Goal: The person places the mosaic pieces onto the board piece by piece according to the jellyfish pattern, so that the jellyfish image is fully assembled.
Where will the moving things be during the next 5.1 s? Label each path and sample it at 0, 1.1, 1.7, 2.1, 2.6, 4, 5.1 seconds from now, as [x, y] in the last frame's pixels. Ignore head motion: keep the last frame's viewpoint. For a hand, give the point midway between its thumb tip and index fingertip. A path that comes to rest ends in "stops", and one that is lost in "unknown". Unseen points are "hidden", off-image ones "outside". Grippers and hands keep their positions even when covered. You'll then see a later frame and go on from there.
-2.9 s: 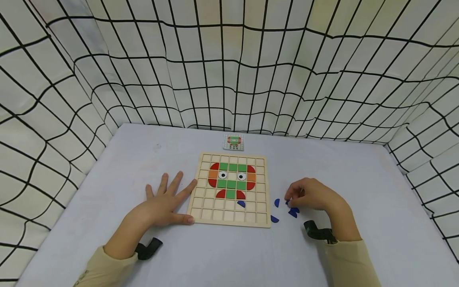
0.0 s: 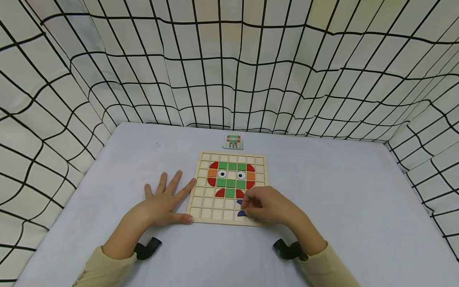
right hand: [235, 210] [231, 216] [230, 214] [231, 214] [232, 213] [230, 216] [266, 178]

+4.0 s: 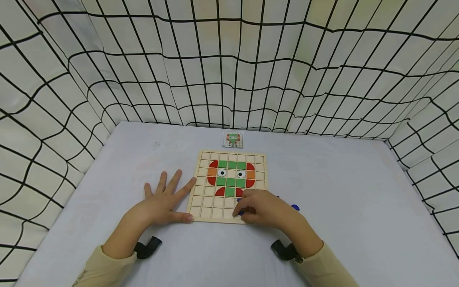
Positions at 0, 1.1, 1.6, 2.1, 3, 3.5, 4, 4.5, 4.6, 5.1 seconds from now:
blue semicircle mosaic piece: [296, 207] [296, 207] [296, 207] [295, 210] [296, 212] [297, 208] [280, 190] [258, 163] [253, 161] [229, 189]
right hand: [230, 215] [266, 177] [282, 209] [284, 210] [285, 213] [288, 209] [270, 191] [249, 162] [244, 160] [222, 187]

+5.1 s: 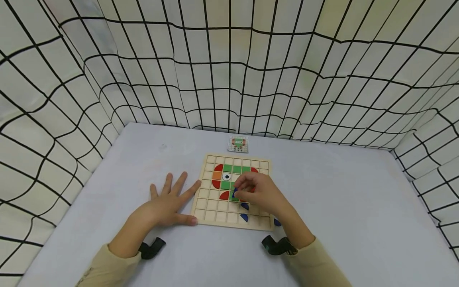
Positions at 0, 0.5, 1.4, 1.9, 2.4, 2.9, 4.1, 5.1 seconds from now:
blue semicircle mosaic piece: [235, 192] [231, 204] stops
blue semicircle mosaic piece: [295, 220] [295, 220] [295, 220] [295, 220] [295, 220] [295, 220] [293, 223] [286, 220]
right hand: [227, 191] [222, 204] [222, 205] [223, 206] [225, 205] [238, 184] [279, 216] [274, 219]

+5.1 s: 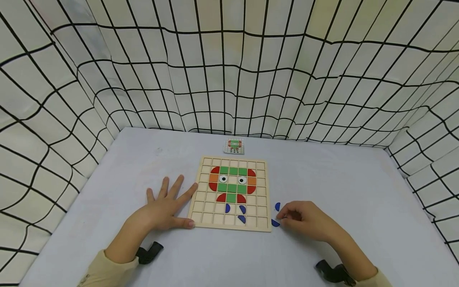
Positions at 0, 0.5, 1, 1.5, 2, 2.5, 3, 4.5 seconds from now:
blue semicircle mosaic piece: [281, 220] [273, 213] [256, 203] [241, 204] [229, 214] [226, 219] stops
right hand: [271, 220] [260, 209] [245, 199] [231, 201] [220, 211] [217, 219] [217, 218] [267, 198]

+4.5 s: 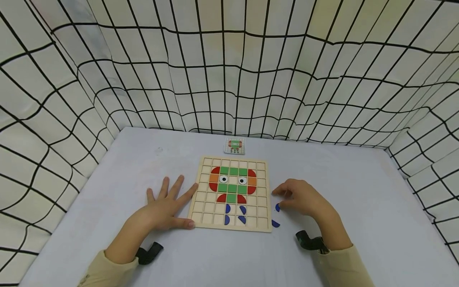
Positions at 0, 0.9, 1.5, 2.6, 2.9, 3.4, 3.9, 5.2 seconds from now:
blue semicircle mosaic piece: [278, 207] [278, 208] [280, 208] [241, 196] [232, 199] [222, 205] [219, 210] [218, 208]
right hand: [267, 198] [269, 207] [270, 209] [234, 193] [225, 193] [213, 199] [210, 204] [210, 208]

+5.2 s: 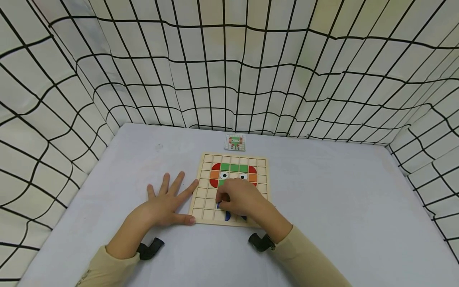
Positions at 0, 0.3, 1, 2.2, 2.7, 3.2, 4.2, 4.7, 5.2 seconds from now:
blue semicircle mosaic piece: [276, 220] [276, 220] [276, 220] [275, 220] [277, 217] [264, 201] [219, 213] [216, 216] [217, 218]
right hand: [210, 205] [210, 205] [245, 193] [264, 221] [267, 217] [252, 196] [213, 212] [210, 214] [210, 215]

